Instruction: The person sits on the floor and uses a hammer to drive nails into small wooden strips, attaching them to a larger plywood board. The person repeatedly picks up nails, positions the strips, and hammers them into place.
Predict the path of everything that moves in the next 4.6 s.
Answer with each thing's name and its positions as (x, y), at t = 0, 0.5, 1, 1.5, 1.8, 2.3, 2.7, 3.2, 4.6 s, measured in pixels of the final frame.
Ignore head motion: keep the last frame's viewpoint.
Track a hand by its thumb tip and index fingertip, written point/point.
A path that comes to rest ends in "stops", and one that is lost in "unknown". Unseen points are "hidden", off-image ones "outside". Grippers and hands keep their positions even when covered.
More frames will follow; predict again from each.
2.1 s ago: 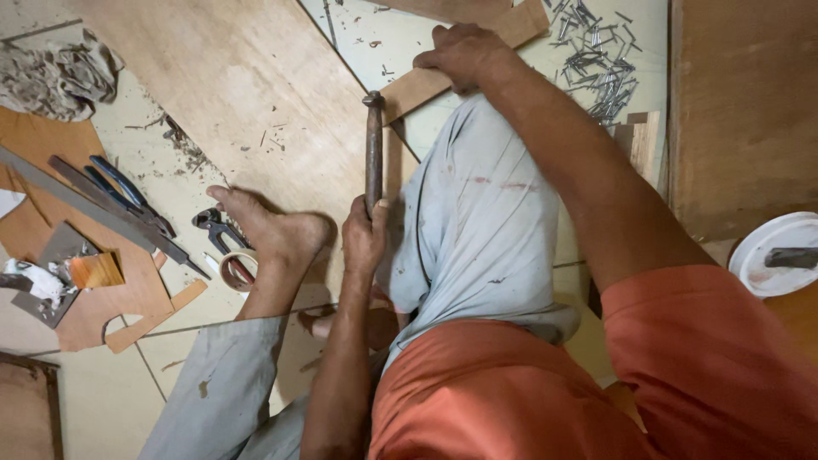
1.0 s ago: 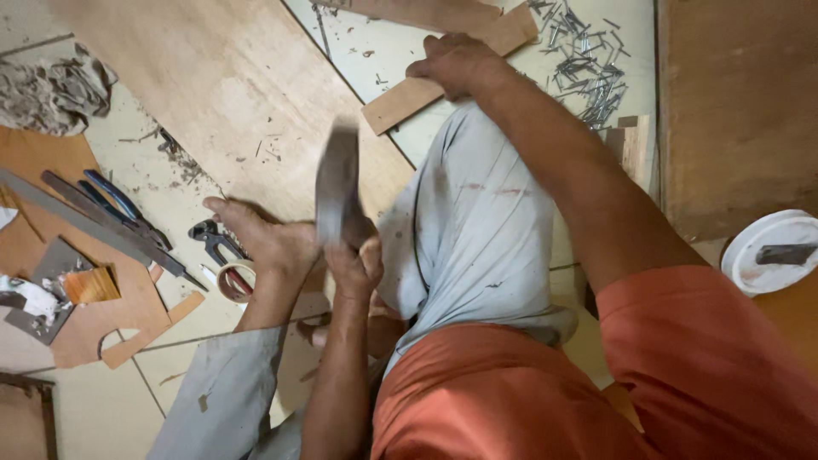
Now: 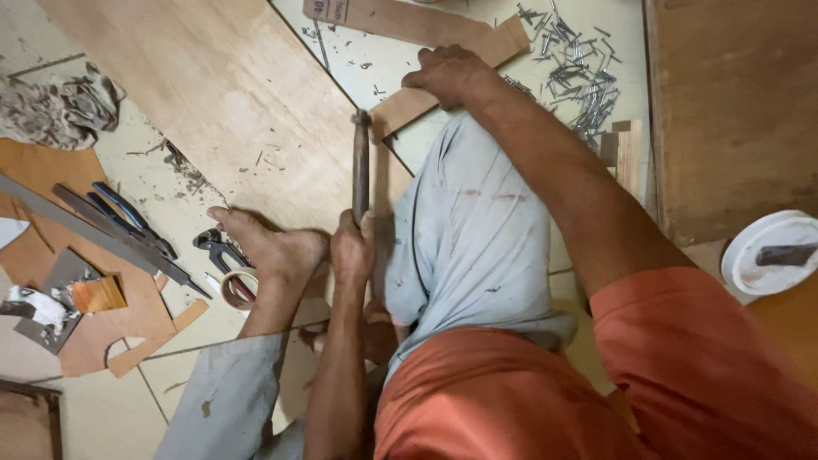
hammer with wooden handle: (362, 172) (307, 221) (303, 215) (294, 179) (254, 186) (266, 177) (239, 178) (219, 190) (271, 190)
wooden strip with printed squares: (446, 79) (412, 98) (377, 111) (373, 119) stops
left hand: (371, 212)/(359, 212) (334, 257)/(335, 258) (326, 245)/(340, 255) (315, 217)/(331, 221) (312, 221)/(315, 216) (304, 209)/(280, 206) (258, 207)/(260, 205) (229, 212)/(249, 207) (296, 214)/(246, 199)
right hand: (443, 94)/(407, 85) (416, 121)/(388, 101) (378, 117)/(360, 83) (403, 137)/(363, 103) (402, 139)/(362, 105) (401, 138)/(363, 106) (399, 139)/(363, 106) (399, 141)/(363, 107) (401, 135)/(373, 109)

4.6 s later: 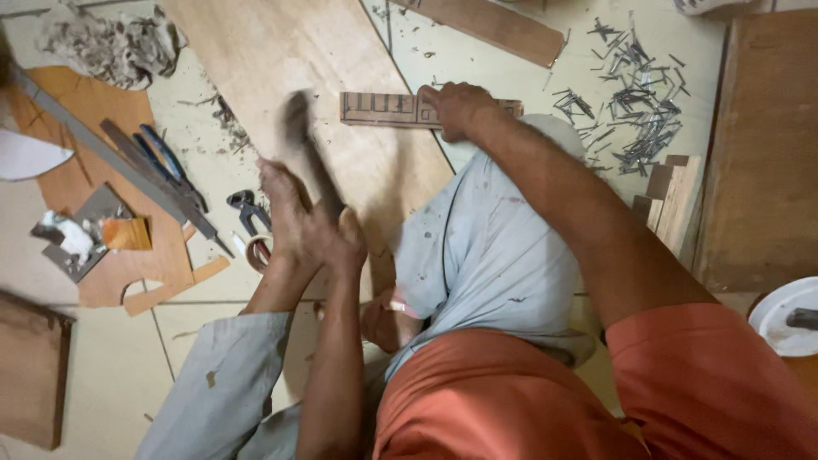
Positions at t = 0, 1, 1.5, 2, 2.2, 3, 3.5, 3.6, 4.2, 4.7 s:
hammer with wooden handle: (316, 164) (313, 156) (319, 193) (354, 175) (377, 163) (313, 151) (319, 153) (339, 178) (350, 164) (337, 171)
wooden strip with printed squares: (428, 112) (426, 110) (376, 116) (370, 117) stops
left hand: (335, 191)/(289, 168) (341, 200)/(343, 205) (342, 232)/(346, 236) (366, 215)/(355, 213) (378, 218)/(361, 210) (317, 200)/(267, 175) (316, 193)/(268, 170) (340, 202)/(265, 169) (361, 205)/(352, 202) (358, 206)/(347, 203)
right hand: (450, 131)/(426, 100) (448, 131)/(424, 98) (392, 137)/(369, 97) (419, 133)/(403, 102) (420, 135)/(412, 100) (415, 133)/(400, 104) (415, 128)/(400, 105) stops

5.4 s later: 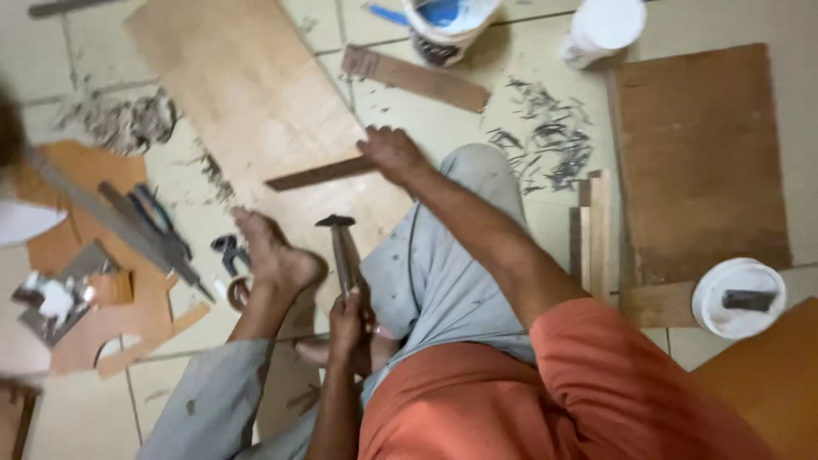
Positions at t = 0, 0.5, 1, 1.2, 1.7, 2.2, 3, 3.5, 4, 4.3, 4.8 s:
hammer with wooden handle: (343, 262) (337, 263) (322, 272) (324, 267) (324, 265) (319, 264) (326, 264) stops
wooden strip with printed squares: (335, 170) (375, 82) (411, 80) stops
stained brown plywood panel: (699, 164) (699, 164) (699, 164) (699, 164) (699, 164) (699, 164) (699, 164) (699, 164) (699, 164) (679, 173) (701, 171)
left hand: (356, 289)/(363, 300) (347, 290)/(357, 302) (334, 298)/(332, 302) (337, 296)/(336, 301) (341, 292)/(332, 288) (336, 288)/(330, 298) (345, 290)/(340, 295) (345, 290)/(340, 301) (344, 288)/(339, 301) (348, 282)/(333, 290) (348, 283)/(324, 285)
right hand: (374, 154)/(362, 146) (409, 102)/(406, 77) (502, 167)/(515, 142) (592, 200)/(611, 181) (693, 259)/(712, 246) (729, 270)/(749, 263) (798, 266)/outside (629, 276)/(628, 264) (733, 267)/(757, 259) (773, 241)/(814, 250) outside

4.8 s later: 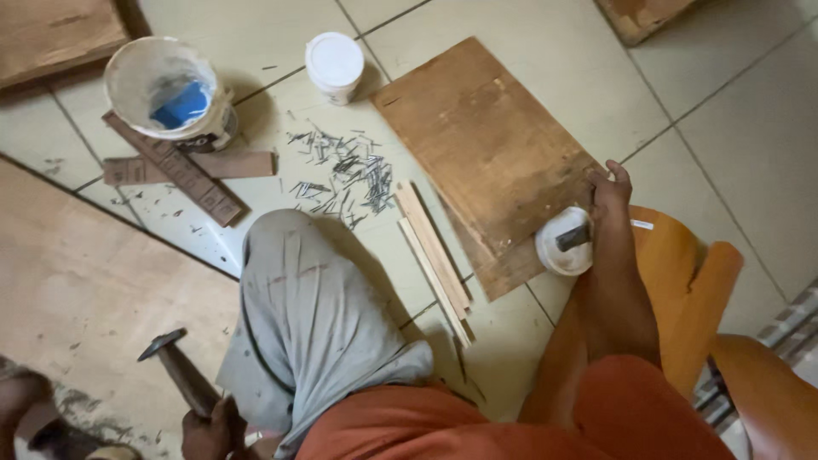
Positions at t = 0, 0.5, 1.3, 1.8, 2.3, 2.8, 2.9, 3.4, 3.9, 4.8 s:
stained brown plywood panel: (486, 143) (474, 179) (372, 254) (332, 242) (329, 244) (327, 238) (326, 238) (327, 239) (333, 234) (330, 242)
left hand: (226, 391)/(205, 406) (191, 381)/(173, 395) (285, 343)/(298, 328) (307, 330)/(302, 317) (305, 340)/(302, 325) (299, 343)/(296, 327) (298, 343)/(295, 327) (299, 343)/(296, 328) (303, 339)/(299, 322) (308, 338)/(305, 322)
right hand: (585, 167)/(606, 154) (568, 229)/(564, 205) (409, 350)/(405, 332) (329, 365)/(321, 362) (441, 274)/(443, 254) (439, 269)/(425, 244) (440, 268)/(426, 244) (426, 271)/(423, 242) (403, 264)/(407, 227) (419, 288)/(411, 247)

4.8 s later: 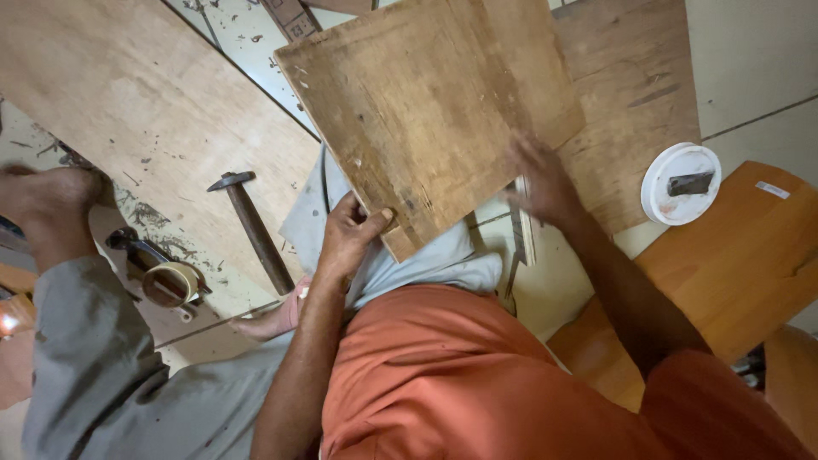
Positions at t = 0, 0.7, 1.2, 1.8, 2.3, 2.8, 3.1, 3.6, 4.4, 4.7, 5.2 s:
stained brown plywood panel: (428, 112) (439, 168) (438, 145) (440, 136) (445, 136) (438, 138) (442, 136) (440, 142) (438, 153) (434, 154) (419, 246)
left hand: (387, 213)/(383, 196) (311, 250)/(321, 232) (223, 256)/(244, 253) (290, 259)/(297, 255) (307, 257)/(309, 255) (306, 240)/(287, 231) (310, 228)/(303, 217) (312, 237)/(300, 224) (338, 191)/(310, 159) (341, 190)/(306, 155) (278, 238)/(197, 220)
right hand: (504, 192)/(511, 144) (549, 201)/(537, 190) (465, 68)/(450, 12) (472, 66)/(472, 15) (476, 82)/(479, 11) (477, 88)/(480, 19) (474, 71)/(475, 21) (479, 107)/(475, 15) (496, 127)/(485, 35) (491, 135)/(482, 42) (488, 243)/(465, 196)

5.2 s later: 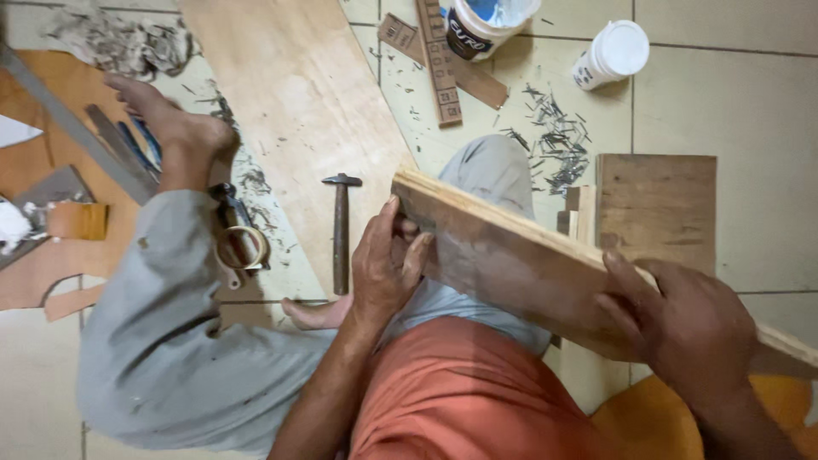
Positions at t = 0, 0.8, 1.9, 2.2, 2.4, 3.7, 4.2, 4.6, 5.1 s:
stained brown plywood panel: (562, 279) (516, 311) (513, 313) (518, 311) (517, 308) (548, 246) (551, 231) (558, 233) (546, 239)
thin veneer strip: hidden hidden hidden hidden hidden (361, 281) (314, 248) (279, 224) (239, 197)
left hand: (428, 237)/(396, 198) (397, 273)/(348, 250) (351, 272)/(365, 228) (370, 256)/(372, 228) (368, 259)/(360, 215) (334, 331)/(328, 328) (221, 350)/(211, 354) (364, 191)/(355, 177) (437, 141)/(431, 123)
right hand: (603, 299)/(614, 252) (589, 373)/(582, 328) (594, 364)/(587, 327) (593, 357)/(591, 324) (595, 347)/(591, 313) (638, 264)/(640, 216) (629, 221)/(641, 168) (631, 234)/(644, 182) (619, 251)/(630, 203)

